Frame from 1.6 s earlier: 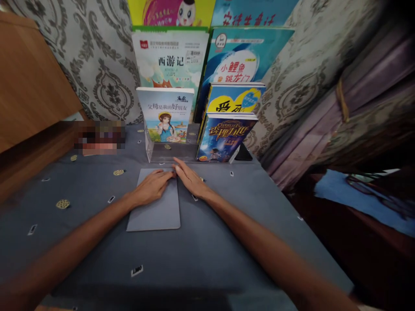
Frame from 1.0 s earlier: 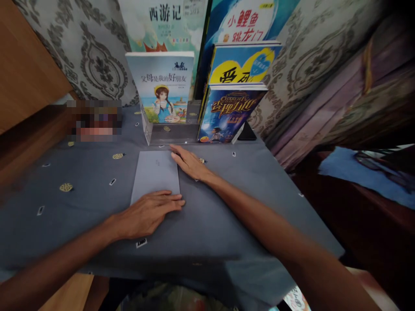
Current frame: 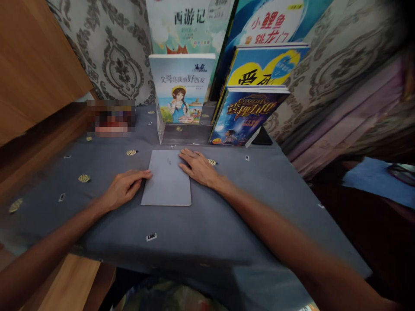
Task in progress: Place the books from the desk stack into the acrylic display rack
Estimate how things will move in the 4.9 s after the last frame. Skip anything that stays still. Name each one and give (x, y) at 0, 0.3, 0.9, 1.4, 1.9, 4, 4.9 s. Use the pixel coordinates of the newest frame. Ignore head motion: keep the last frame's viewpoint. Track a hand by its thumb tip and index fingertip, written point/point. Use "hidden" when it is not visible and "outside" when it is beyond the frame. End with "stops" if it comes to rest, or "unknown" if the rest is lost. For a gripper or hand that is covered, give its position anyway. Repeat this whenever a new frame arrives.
gray notebook: (167, 176) (167, 176) (167, 176) (168, 177) (170, 165) (174, 139) (176, 134)
left hand: (140, 179)/(151, 177) (133, 211)/(149, 207) (134, 211)/(148, 210) (154, 169)/(154, 158) (158, 149)/(161, 148) (165, 150)/(149, 137) (163, 145)/(154, 133)
right hand: (180, 165)/(175, 156) (180, 165)/(176, 156) (164, 194)/(159, 179) (179, 180)/(180, 165) (191, 162)/(186, 151) (194, 150)/(195, 132) (196, 142)/(193, 126)

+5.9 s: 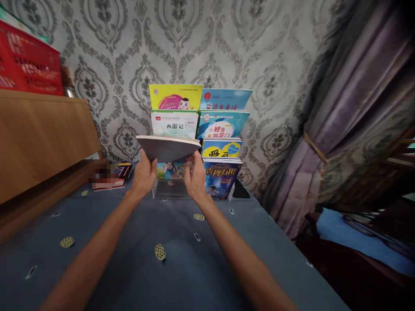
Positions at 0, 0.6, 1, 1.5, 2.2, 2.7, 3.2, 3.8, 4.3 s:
gray notebook: (169, 150) (168, 155) (170, 157) (170, 156) (171, 162) stops
left hand: (155, 159)/(146, 146) (158, 163)/(150, 154) (155, 163)/(154, 159) (155, 164)/(155, 161) (154, 167)/(154, 157) (155, 168)/(154, 154) (157, 170)/(155, 155) (154, 165)/(157, 160) (154, 167)/(157, 158)
right hand: (189, 163)/(192, 142) (185, 166)/(189, 145) (186, 166)/(189, 146) (184, 166)/(190, 146) (182, 169)/(187, 158) stops

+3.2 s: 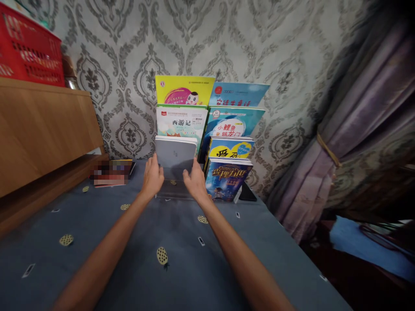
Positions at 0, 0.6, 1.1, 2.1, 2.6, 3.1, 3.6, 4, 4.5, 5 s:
red and black folk culture book: (113, 169) (113, 169) (113, 169) (113, 169) (113, 169) (113, 169) (113, 170) (114, 171) (117, 181) (119, 182)
left hand: (160, 168)/(158, 152) (157, 163)/(161, 157) (157, 165)/(161, 156) (164, 148)/(172, 135) (159, 148)/(168, 132) (129, 178)/(129, 169) (128, 182)/(129, 179) (129, 181)/(131, 181) (127, 182)/(127, 181) (124, 177)/(127, 173)

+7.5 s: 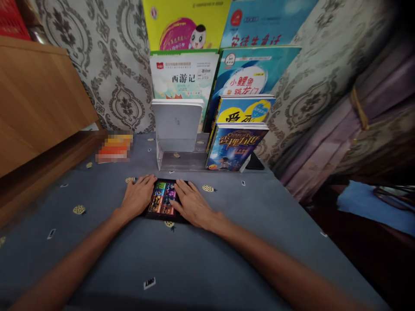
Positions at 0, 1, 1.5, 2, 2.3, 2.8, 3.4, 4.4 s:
left hand: (151, 185)/(157, 179) (136, 187)/(147, 181) (118, 206)/(133, 202) (115, 217)/(132, 212) (130, 214)/(146, 211) (150, 186)/(161, 184) (164, 186)/(173, 185) (173, 227)/(194, 222)
right hand: (170, 201)/(171, 185) (175, 201)/(175, 185) (175, 201)/(175, 186) (174, 202)/(176, 186) (175, 201)/(176, 186) (174, 202)/(176, 186) (191, 176)/(185, 170) (188, 179)/(183, 176)

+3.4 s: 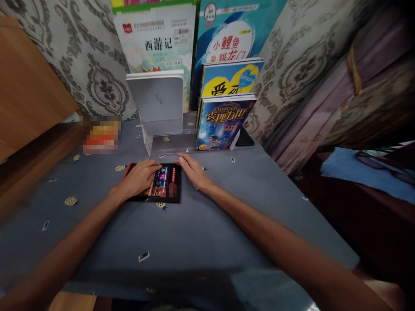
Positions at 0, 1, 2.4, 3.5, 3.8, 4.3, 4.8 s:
red and black folk culture book: (152, 182) (152, 182) (155, 215) (152, 180) (147, 167) (155, 172) (157, 177)
left hand: (154, 171)/(164, 168) (164, 207)/(184, 200) (144, 241)/(155, 202) (125, 174)/(142, 177) (114, 152)/(131, 148) (131, 154)/(146, 154) (140, 164)/(139, 158)
right hand: (179, 157)/(174, 153) (177, 160)/(172, 158) (177, 242)/(178, 210) (170, 196)/(167, 193) (165, 173)/(166, 178) (173, 172)/(178, 182) (171, 177)/(178, 187)

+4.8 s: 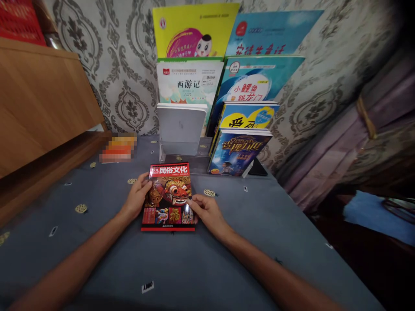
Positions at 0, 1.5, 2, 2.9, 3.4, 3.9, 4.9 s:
left hand: (154, 180)/(153, 174) (184, 184)/(186, 179) (185, 188)/(189, 181) (170, 224)/(178, 211) (157, 183)/(156, 172) (158, 184)/(156, 173) (158, 181)/(156, 180)
right hand: (184, 200)/(189, 210) (189, 204)/(185, 205) (193, 201)/(185, 196) (183, 205)/(176, 198) (169, 184)/(170, 175) (167, 191)/(173, 178) (169, 211)/(174, 188)

